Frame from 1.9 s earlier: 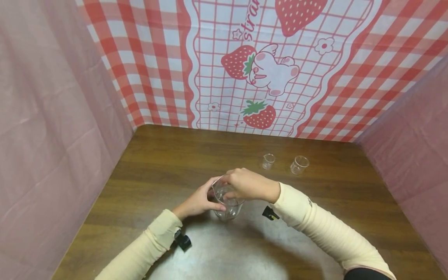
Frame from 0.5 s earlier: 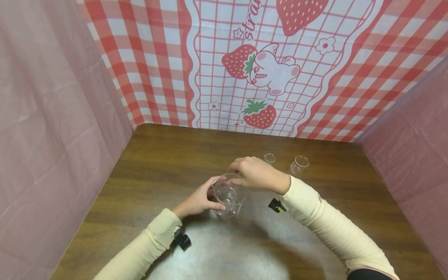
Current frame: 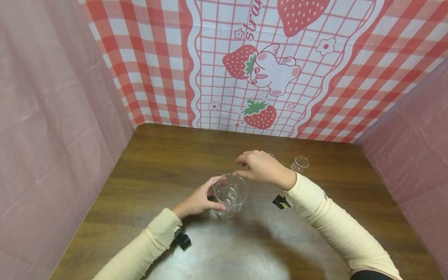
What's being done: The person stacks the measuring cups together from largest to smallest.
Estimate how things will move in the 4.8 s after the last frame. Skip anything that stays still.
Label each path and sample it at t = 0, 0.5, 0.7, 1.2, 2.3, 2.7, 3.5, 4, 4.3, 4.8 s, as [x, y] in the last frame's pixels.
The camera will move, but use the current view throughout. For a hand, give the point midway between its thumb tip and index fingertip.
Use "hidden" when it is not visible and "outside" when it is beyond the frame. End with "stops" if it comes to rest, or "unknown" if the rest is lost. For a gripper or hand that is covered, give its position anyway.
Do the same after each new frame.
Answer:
right hand: [238, 170] [248, 161] [252, 157] [260, 154] [271, 148] [276, 147] [286, 148] [289, 148] [291, 148] [294, 152]

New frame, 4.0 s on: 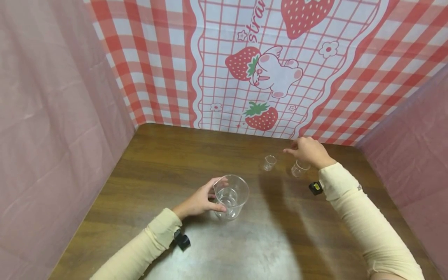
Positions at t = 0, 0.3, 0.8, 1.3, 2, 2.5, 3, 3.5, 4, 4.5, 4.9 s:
right hand: [290, 150] [292, 150] [296, 154] [298, 156] [301, 160] [302, 164] stops

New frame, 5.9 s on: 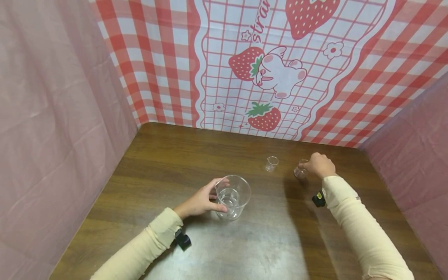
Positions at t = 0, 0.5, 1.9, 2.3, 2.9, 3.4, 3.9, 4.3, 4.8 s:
medium-small clear glass measuring cup: [302, 169] [303, 166] [303, 164] [303, 163] [302, 162] [301, 161] [301, 160] stops
right hand: [307, 167] [308, 165] [307, 160] [308, 160] [307, 159] [307, 158] [306, 156] stops

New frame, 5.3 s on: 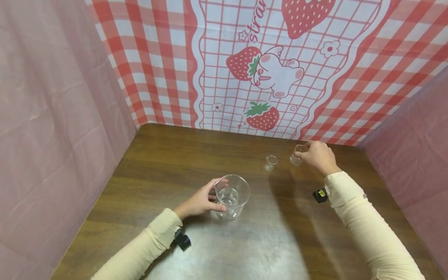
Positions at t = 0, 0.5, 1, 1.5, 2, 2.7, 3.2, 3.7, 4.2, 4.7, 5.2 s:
medium-small clear glass measuring cup: [298, 155] [296, 154] [294, 154] [292, 153] [290, 152] [287, 151] [285, 150] [283, 150] [280, 150] [277, 151] [273, 151]
right hand: [303, 152] [301, 151] [299, 150] [297, 149] [295, 148] [292, 147] [289, 145] [287, 146] [284, 146] [280, 147] [277, 148]

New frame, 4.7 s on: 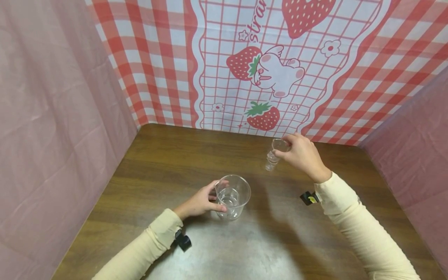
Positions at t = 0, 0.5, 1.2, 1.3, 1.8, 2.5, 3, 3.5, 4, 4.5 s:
medium-small clear glass measuring cup: [278, 151] [274, 151] [270, 152] [269, 153] [265, 154] [259, 156] [254, 160] [249, 164] [245, 169] [239, 177]
right hand: [281, 147] [277, 148] [273, 150] [273, 151] [269, 152] [261, 155] [256, 158] [251, 162] [247, 168] [242, 175]

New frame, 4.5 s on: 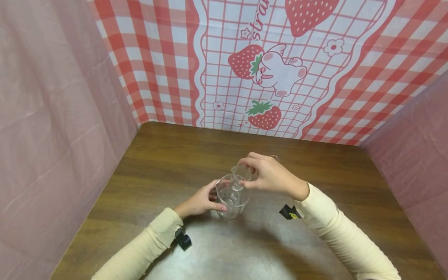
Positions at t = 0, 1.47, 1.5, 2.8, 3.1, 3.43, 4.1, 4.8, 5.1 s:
medium-small clear glass measuring cup: [240, 177] [233, 190] [233, 190] [231, 193] [230, 193] [229, 193] [228, 195] stops
right hand: [243, 175] [235, 189] [235, 189] [233, 193] [231, 193] stops

